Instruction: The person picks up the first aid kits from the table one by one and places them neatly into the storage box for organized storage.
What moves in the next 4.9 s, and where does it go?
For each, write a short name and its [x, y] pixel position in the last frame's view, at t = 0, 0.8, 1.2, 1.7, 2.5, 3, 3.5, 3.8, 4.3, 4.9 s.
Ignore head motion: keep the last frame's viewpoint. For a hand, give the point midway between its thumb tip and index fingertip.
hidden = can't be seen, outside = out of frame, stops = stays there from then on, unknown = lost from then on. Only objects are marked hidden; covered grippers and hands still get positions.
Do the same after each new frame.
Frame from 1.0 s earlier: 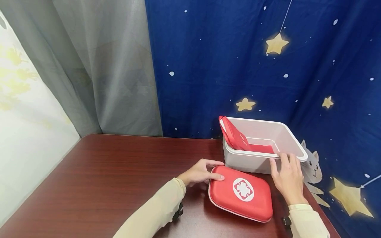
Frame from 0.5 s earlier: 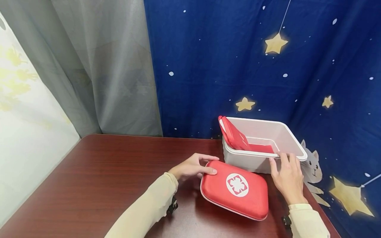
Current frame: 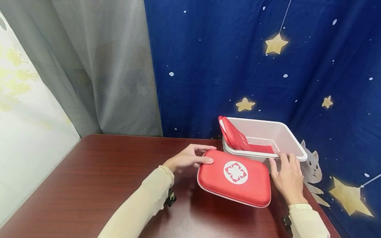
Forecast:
red hard-shell first aid kit with white emblem: [235, 177] [236, 151] [237, 142] [239, 134] [242, 127] [244, 127] [254, 139] stops
left hand: [211, 155] [207, 136] [207, 130] [208, 123] [214, 116] [217, 113] [213, 115] [209, 119] [198, 123] [179, 130]

